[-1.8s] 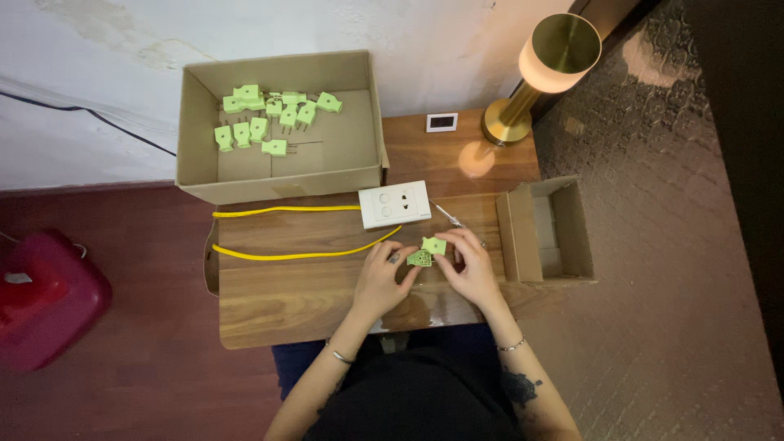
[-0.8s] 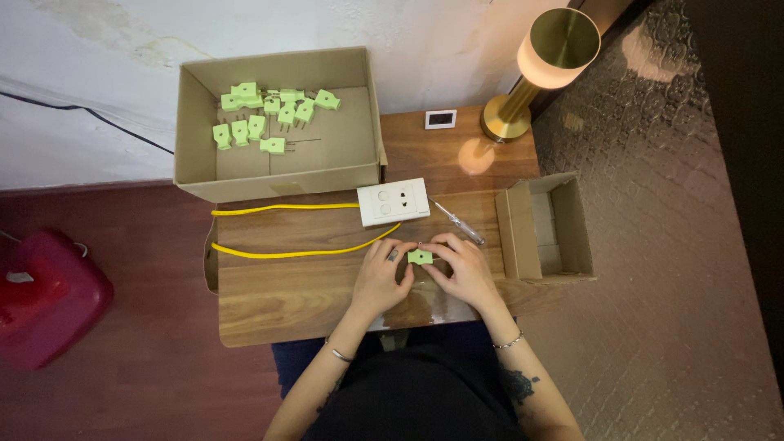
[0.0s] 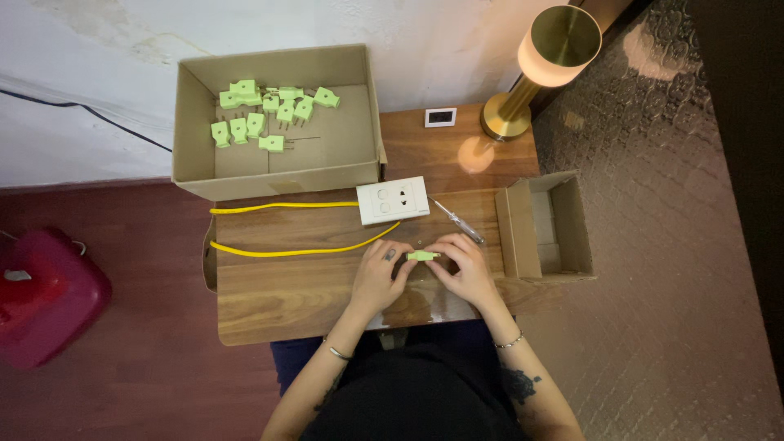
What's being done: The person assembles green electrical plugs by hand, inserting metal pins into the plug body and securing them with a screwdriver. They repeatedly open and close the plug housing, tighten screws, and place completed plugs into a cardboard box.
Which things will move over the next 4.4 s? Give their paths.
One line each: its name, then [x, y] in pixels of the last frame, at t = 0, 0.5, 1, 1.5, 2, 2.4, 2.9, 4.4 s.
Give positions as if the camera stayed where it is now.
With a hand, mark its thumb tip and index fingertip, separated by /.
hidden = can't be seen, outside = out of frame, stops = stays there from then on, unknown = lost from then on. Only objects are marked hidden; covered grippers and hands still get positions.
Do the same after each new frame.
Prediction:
left hand: [416, 263]/[413, 255] [411, 267]/[413, 257] [421, 270]/[423, 243] [400, 253]/[407, 246] [405, 249]/[406, 246] [403, 252]/[404, 248] [403, 254]/[403, 249] [418, 265]/[419, 260]

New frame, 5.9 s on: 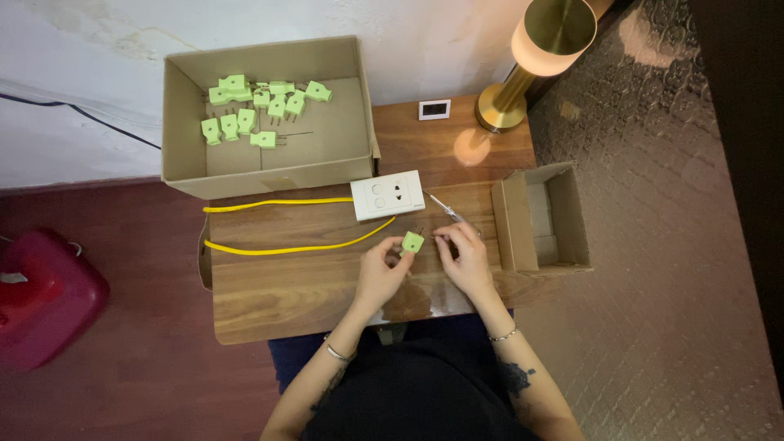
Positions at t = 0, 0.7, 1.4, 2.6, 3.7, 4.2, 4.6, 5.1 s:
clear-handled screwdriver: [452, 214] [452, 214] [452, 214] [453, 212] [465, 250] [451, 258] stops
right hand: [438, 240]/[434, 233] [435, 240]/[435, 238] [429, 246]/[433, 243] [450, 235]/[451, 225] [468, 258]/[469, 250] [456, 265]/[457, 259] [454, 263]/[456, 258] [449, 265]/[450, 249]

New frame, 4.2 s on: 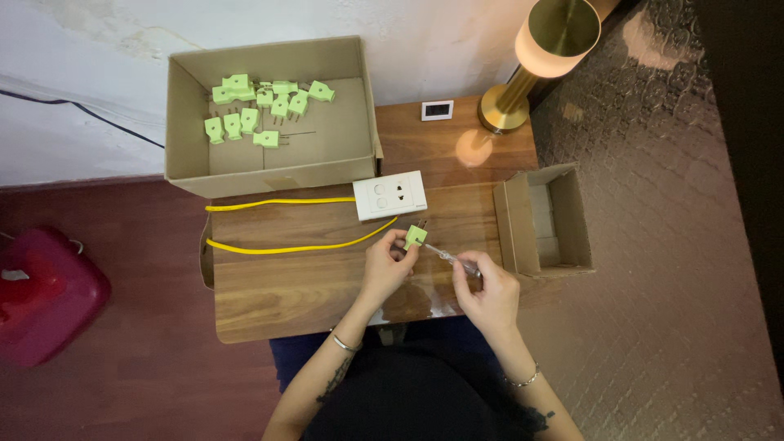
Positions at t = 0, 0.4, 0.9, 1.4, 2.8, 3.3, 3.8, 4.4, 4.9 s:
right hand: [457, 266]/[458, 261] [455, 265]/[457, 260] [450, 266]/[452, 251] [451, 266]/[452, 247] [450, 265]/[456, 248] [454, 261]/[458, 242] [455, 266]/[462, 256] [456, 266]/[459, 258] [452, 264]/[455, 257]

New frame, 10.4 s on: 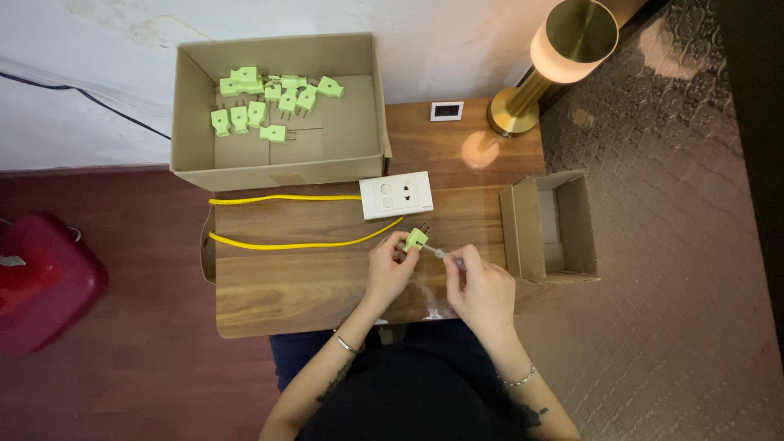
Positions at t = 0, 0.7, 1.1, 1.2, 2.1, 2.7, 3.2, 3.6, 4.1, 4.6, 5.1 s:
clear-handled screwdriver: [446, 256] [448, 258] [446, 258] [447, 258] [444, 256] [444, 258] [444, 257] [446, 257] [462, 256] [461, 221] [455, 216]
right hand: [448, 263]/[454, 262] [452, 270]/[456, 263] [452, 269]/[453, 264] [450, 270]/[451, 263] [441, 261]/[456, 265] [446, 269]/[453, 262] [444, 263]/[451, 260] [447, 266]/[453, 262] [468, 264]/[472, 258] [461, 230]/[467, 226] [453, 228]/[463, 225]

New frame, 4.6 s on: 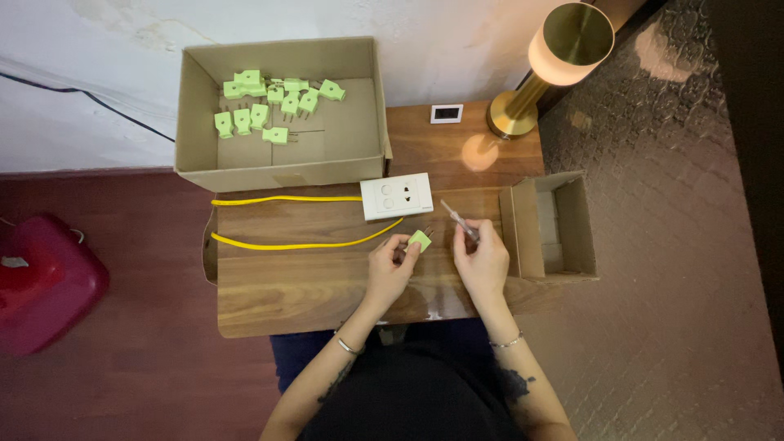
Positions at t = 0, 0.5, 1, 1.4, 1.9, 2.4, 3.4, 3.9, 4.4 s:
green electrical plug: [419, 241] [418, 242] [423, 243] [545, 227] hidden hidden hidden hidden hidden
green electrical plug: [276, 136] [276, 136] [276, 136] [276, 136] [276, 136] [276, 136] [276, 136] [276, 136] [323, 174]
left hand: [415, 244]/[413, 243] [416, 246]/[413, 243] [422, 248]/[421, 240] [534, 238]/[537, 221] [546, 260]/[552, 265] [553, 271]/[551, 270] [562, 250]/[561, 246] [330, 119]/[330, 119] [274, 125]/[273, 125]
right hand: [461, 230]/[467, 227] [453, 229]/[463, 226] [469, 225]/[470, 221] stops

